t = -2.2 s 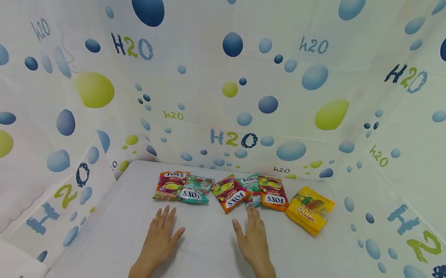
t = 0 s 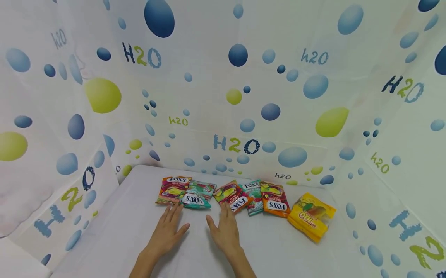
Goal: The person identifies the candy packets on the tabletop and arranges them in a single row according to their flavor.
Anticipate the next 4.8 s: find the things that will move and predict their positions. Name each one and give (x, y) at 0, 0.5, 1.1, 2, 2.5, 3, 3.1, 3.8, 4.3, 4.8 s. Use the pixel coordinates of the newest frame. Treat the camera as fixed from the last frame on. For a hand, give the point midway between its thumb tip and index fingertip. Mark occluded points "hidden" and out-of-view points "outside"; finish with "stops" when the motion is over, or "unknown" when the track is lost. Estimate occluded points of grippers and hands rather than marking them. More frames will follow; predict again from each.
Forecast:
left hand: (181, 214) (181, 210) (183, 207) (185, 204) (186, 200) (187, 197) (187, 196) (184, 191) stops
right hand: (209, 209) (207, 206) (205, 202) (200, 197) (199, 195) (200, 195) (200, 194) (199, 196) (201, 196) (202, 195)

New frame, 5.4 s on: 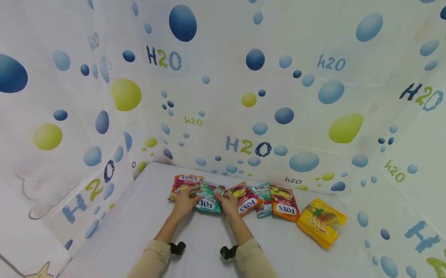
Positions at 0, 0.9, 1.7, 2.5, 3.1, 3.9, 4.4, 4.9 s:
teal Fox's candy packet: (209, 198) (203, 201) (194, 205) (181, 209) (172, 212) (159, 216) (153, 219) (150, 221)
left hand: (195, 192) (188, 195) (178, 197) (165, 199) (156, 202) (143, 207) (137, 210) (135, 211)
right hand: (213, 193) (207, 195) (199, 199) (187, 202) (179, 208) (167, 212) (162, 216) (160, 218)

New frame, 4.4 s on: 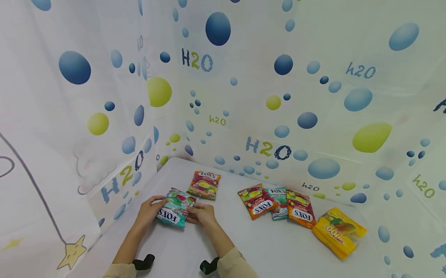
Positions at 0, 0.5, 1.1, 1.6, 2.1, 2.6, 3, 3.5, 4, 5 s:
left hand: (160, 199) (158, 200) (160, 200) (159, 202) (158, 201) (161, 195) (179, 191) (203, 195) (223, 204) (246, 215)
right hand: (182, 207) (180, 209) (181, 208) (181, 210) (190, 211) (205, 211) (221, 211) (244, 213) (265, 215) (281, 221)

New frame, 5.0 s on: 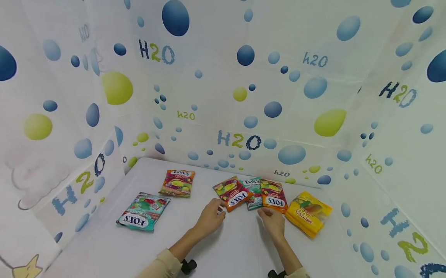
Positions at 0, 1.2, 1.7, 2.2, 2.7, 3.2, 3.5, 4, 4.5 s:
red and orange Fox's candy packet: (232, 193) (232, 193) (232, 193) (231, 193) (230, 192) (229, 193) (228, 193) (227, 193) (222, 194)
left hand: (221, 209) (239, 212) (241, 209) (242, 209) (239, 206) (238, 206) (237, 207) (239, 206) (240, 203)
right hand: (255, 210) (258, 205) (259, 203) (262, 203) (263, 204) (261, 204) (260, 204) (262, 203) (264, 199)

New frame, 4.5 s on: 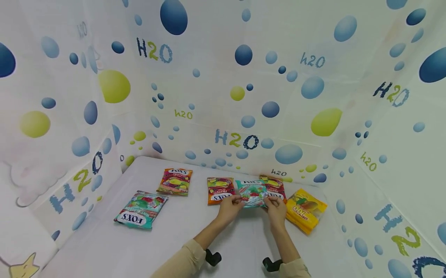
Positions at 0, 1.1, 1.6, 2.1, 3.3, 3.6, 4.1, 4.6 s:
teal Fox's candy packet: (252, 194) (240, 189) (232, 189) (226, 190) (210, 195) (206, 197) (198, 199) (192, 202)
red and orange Fox's candy packet: (221, 191) (211, 192) stops
left hand: (238, 200) (222, 196) (213, 197) (206, 197) (189, 203) (184, 204) (176, 207) (170, 209)
right hand: (261, 197) (247, 194) (239, 195) (234, 193) (218, 194) (215, 195) (208, 197) (202, 200)

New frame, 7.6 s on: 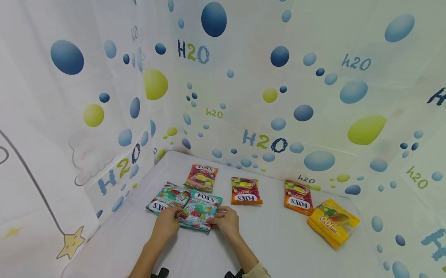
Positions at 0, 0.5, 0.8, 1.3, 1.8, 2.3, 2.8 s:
left hand: (173, 216) (173, 216) (173, 215) (181, 206) (199, 198) (216, 197) (223, 193)
right hand: (206, 214) (206, 214) (206, 214) (217, 207) (233, 200) (242, 197) (252, 193)

